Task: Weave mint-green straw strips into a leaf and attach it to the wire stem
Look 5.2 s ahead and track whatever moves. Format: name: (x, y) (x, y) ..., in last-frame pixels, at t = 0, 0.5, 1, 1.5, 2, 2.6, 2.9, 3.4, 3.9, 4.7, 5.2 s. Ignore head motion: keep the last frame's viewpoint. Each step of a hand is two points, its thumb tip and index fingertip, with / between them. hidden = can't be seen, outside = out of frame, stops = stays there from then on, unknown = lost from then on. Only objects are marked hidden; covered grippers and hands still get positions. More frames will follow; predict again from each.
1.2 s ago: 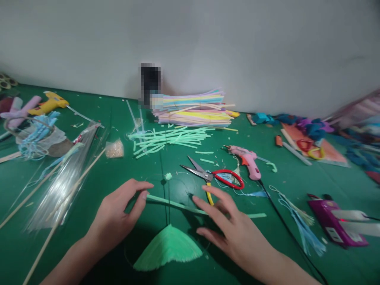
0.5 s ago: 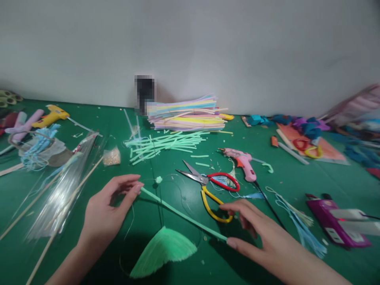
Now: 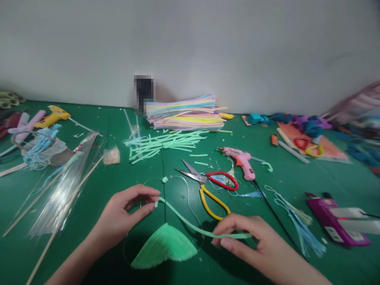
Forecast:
mint-green straw strip: (196, 229) (182, 214) (174, 203) (174, 202) (176, 207) (170, 199) (169, 199) (169, 201) (166, 198) (156, 219) (146, 217)
woven green leaf on wire frame: (164, 245) (168, 237) (167, 235) (165, 239) (166, 244) (162, 237) (161, 237) (159, 237) (157, 231) (153, 245) (149, 242)
left hand: (155, 203)/(157, 196) (157, 199)/(163, 198) (168, 200)/(174, 202) (172, 203)/(181, 195) (173, 207)/(183, 204) (168, 194)/(170, 188) (168, 195)/(169, 189) (167, 195)/(162, 188) (159, 190)/(155, 185) (158, 195)/(155, 191) (161, 188)/(158, 184)
right hand: (217, 238)/(214, 237) (202, 231)/(191, 218) (174, 208)/(168, 212) (172, 206)/(171, 216) (171, 212)/(171, 221) (166, 207)/(168, 220) (165, 206)/(172, 223) (159, 217)/(164, 217) (169, 206)/(168, 208) (160, 209)/(157, 213) (154, 221)/(147, 221)

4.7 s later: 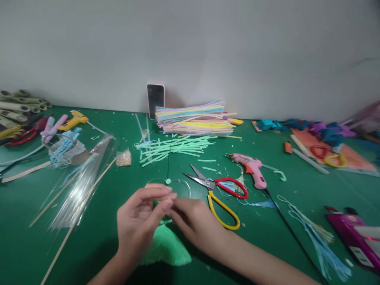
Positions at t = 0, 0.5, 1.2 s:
mint-green straw strip: (166, 221) (156, 219) (165, 212)
left hand: (169, 198)/(167, 194) (172, 191)/(169, 187) (150, 194)/(162, 187)
right hand: (169, 211)/(166, 215) (164, 223)/(157, 222) (159, 218)/(159, 216)

